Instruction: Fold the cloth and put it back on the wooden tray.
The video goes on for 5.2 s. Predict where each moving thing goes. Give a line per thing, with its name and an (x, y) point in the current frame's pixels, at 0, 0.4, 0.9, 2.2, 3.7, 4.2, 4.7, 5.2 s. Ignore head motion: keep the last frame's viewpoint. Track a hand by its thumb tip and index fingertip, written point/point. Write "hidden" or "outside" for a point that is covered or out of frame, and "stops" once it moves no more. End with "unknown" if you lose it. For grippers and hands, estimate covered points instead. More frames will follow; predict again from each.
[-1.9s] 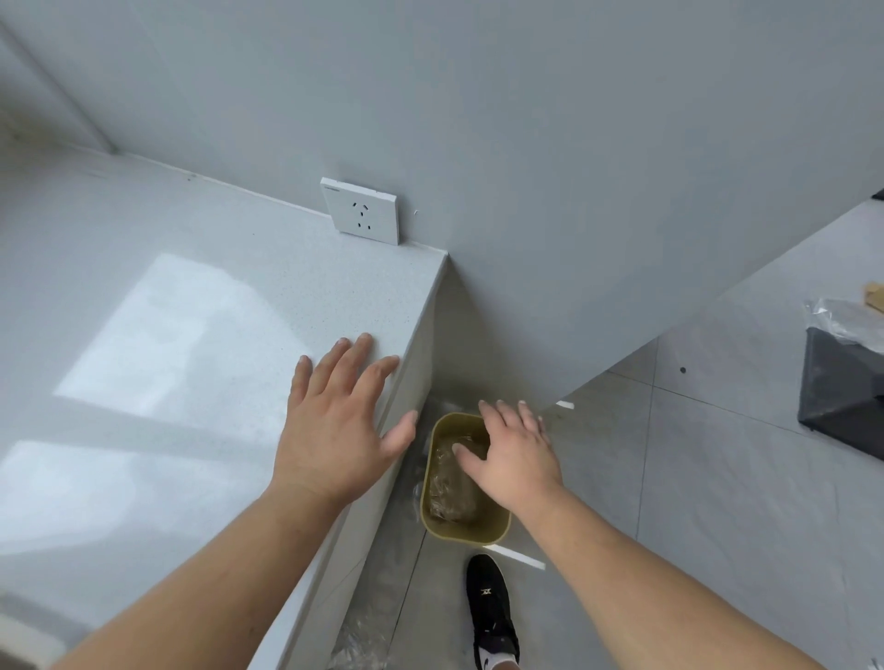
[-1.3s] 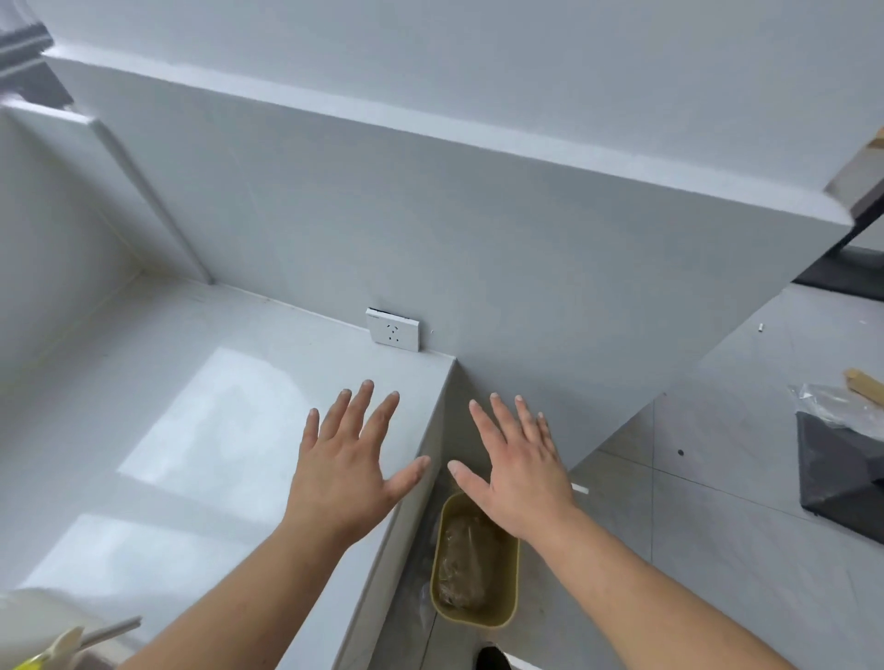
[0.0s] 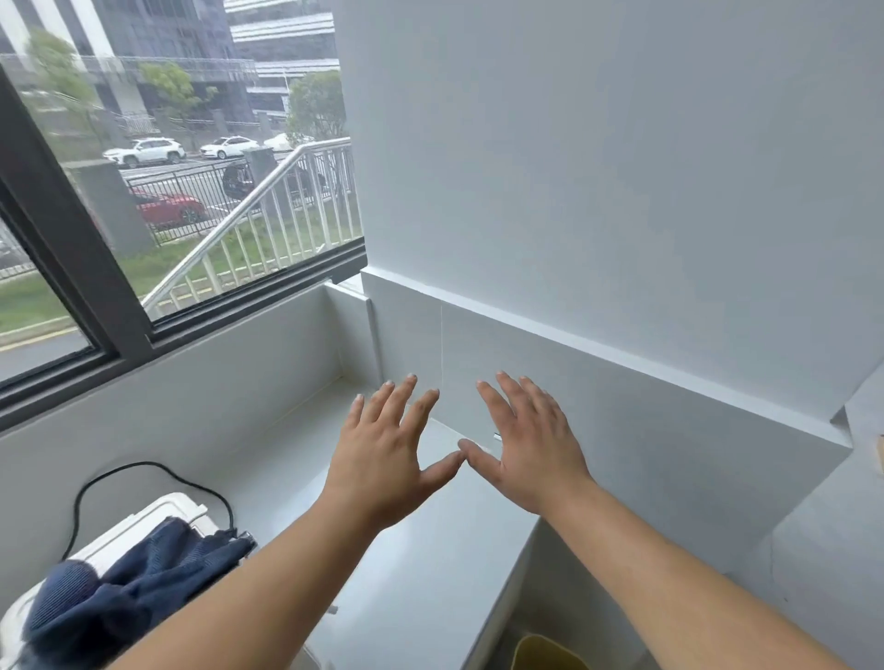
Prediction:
dark blue cloth: (131, 587) (131, 587) (131, 587) outside outside outside outside outside
left hand: (460, 448)/(432, 389) (337, 451)/(306, 392) (159, 561)/(135, 499) outside outside outside outside outside
right hand: (466, 439)/(485, 383) (346, 444)/(367, 379) (171, 539)/(195, 463) (11, 518)/outside outside outside outside outside

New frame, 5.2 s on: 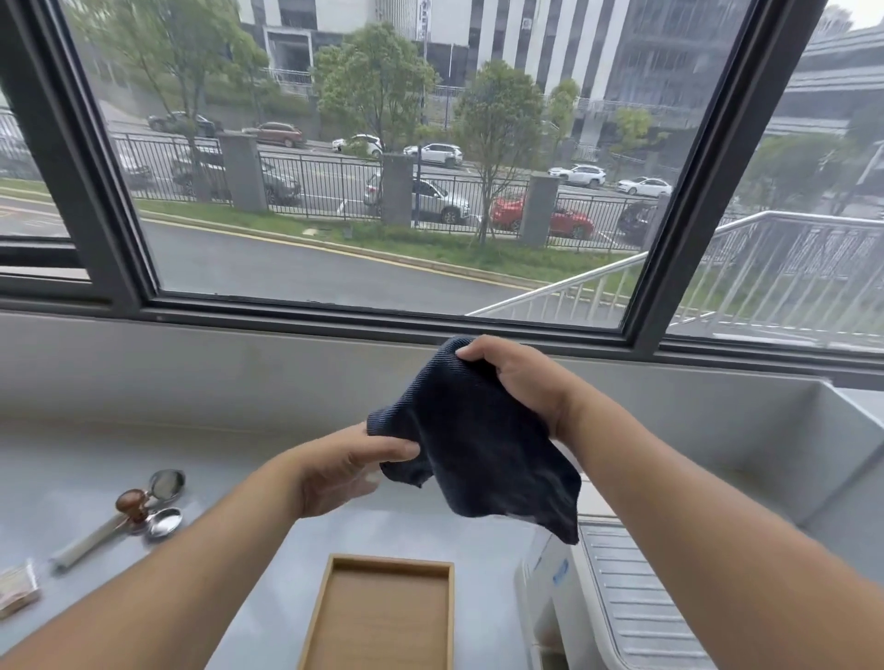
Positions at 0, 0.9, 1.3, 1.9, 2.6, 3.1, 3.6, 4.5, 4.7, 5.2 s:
dark blue cloth: (472, 439) (404, 419) (400, 441) (392, 444) (399, 472) (404, 469) (406, 447) (391, 516) (389, 551) (383, 607)
left hand: (418, 461)/(433, 431) (384, 350)/(417, 345) (349, 392)/(367, 394) (312, 411)/(313, 391) (338, 422)/(318, 431) (400, 415)/(387, 431) (387, 412)/(364, 400) (365, 512)/(365, 502) (367, 545)/(360, 534) (366, 597)/(358, 584)
right hand: (461, 357)/(442, 385) (468, 421)/(384, 441) (449, 421)/(431, 401) (463, 441)/(479, 382) (463, 420)/(463, 427) (398, 428)/(409, 430) (425, 424)/(416, 406) (414, 523)/(412, 517) (413, 556)/(416, 553) (404, 611)/(399, 599)

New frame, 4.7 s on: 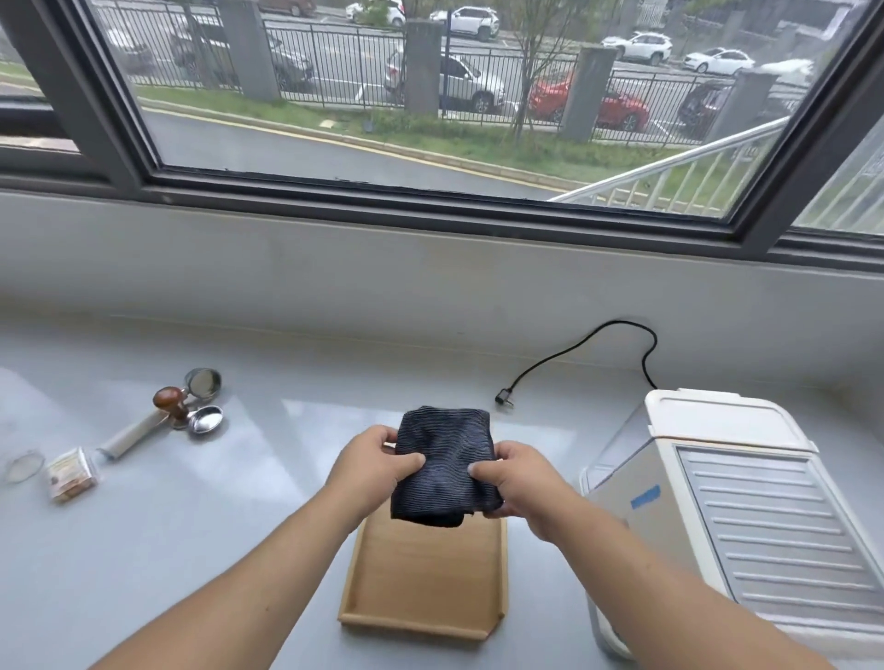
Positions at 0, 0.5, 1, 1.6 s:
dark blue cloth: (443, 464) (435, 515) (434, 534) (434, 537)
left hand: (420, 457)/(411, 445) (417, 505)/(408, 492) (415, 522)/(406, 507) (417, 518)/(404, 484)
right hand: (470, 470)/(473, 467) (458, 521)/(452, 509) (456, 540)/(459, 533) (457, 527)/(471, 509)

